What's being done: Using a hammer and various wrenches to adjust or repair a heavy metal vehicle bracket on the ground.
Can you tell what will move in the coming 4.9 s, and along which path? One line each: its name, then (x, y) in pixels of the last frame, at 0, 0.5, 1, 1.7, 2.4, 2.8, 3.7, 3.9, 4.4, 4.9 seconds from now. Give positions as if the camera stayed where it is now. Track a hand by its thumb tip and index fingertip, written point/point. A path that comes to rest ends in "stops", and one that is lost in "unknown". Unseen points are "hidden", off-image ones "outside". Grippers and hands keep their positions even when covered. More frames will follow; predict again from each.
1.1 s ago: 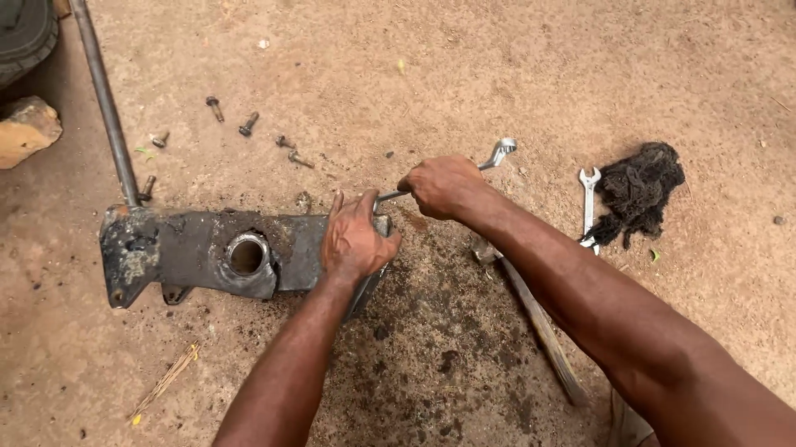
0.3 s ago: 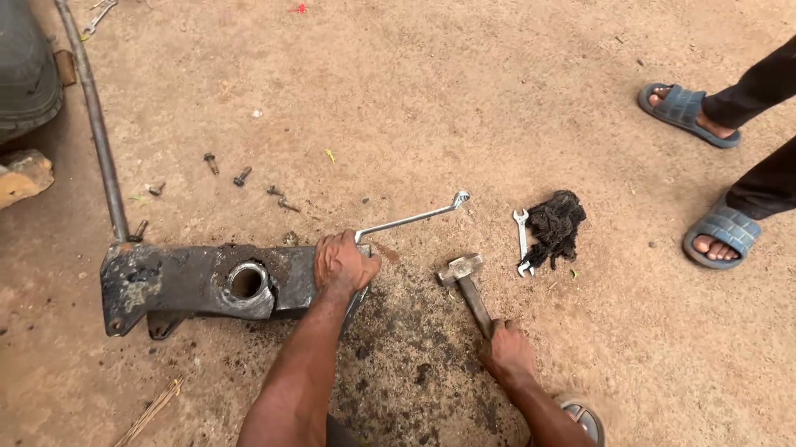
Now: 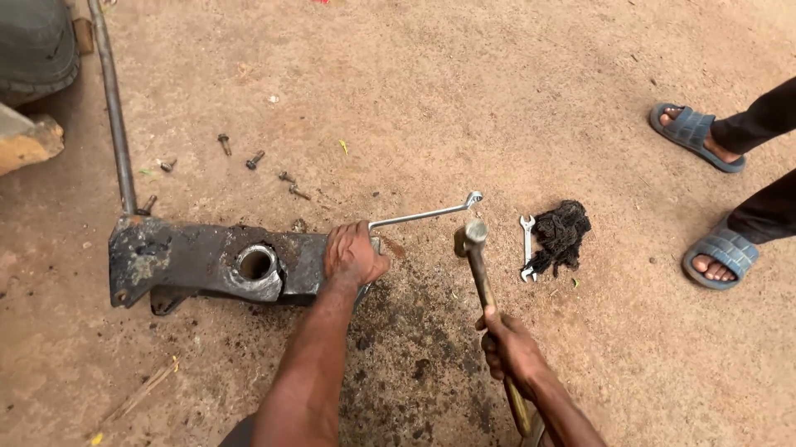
wooden-handled hammer: (489, 304) (487, 237) (483, 279) (508, 248) (500, 292) (470, 295) (476, 295) (478, 295) (488, 320) (480, 244)
right hand: (486, 312)/(478, 328) (488, 243)/(492, 269) (490, 259)/(494, 290) (512, 251)/(499, 276) (498, 291)/(490, 311) (449, 271)/(469, 252) (417, 232)/(416, 217) (471, 291)/(490, 280) (492, 321)/(486, 337) (490, 243)/(484, 268)

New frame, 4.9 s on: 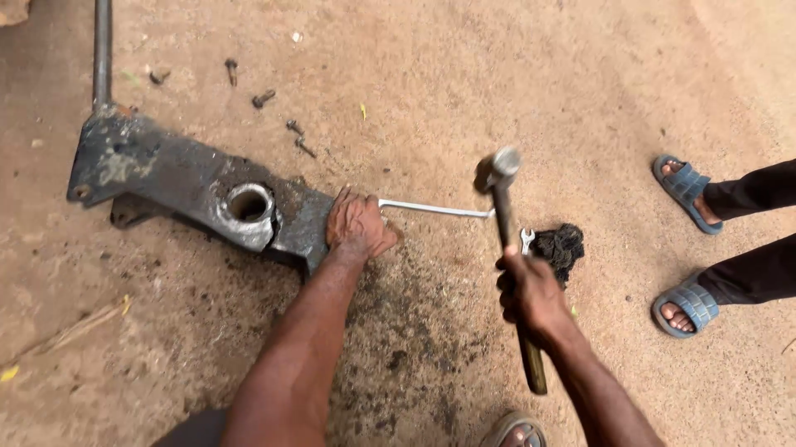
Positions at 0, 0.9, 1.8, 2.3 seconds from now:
wooden-handled hammer: (511, 255) (681, 187) (474, 301) (476, 333)
right hand: (513, 255)/(499, 279) (642, 229)/(590, 229) (479, 290)/(463, 306) (475, 333)/(482, 347)

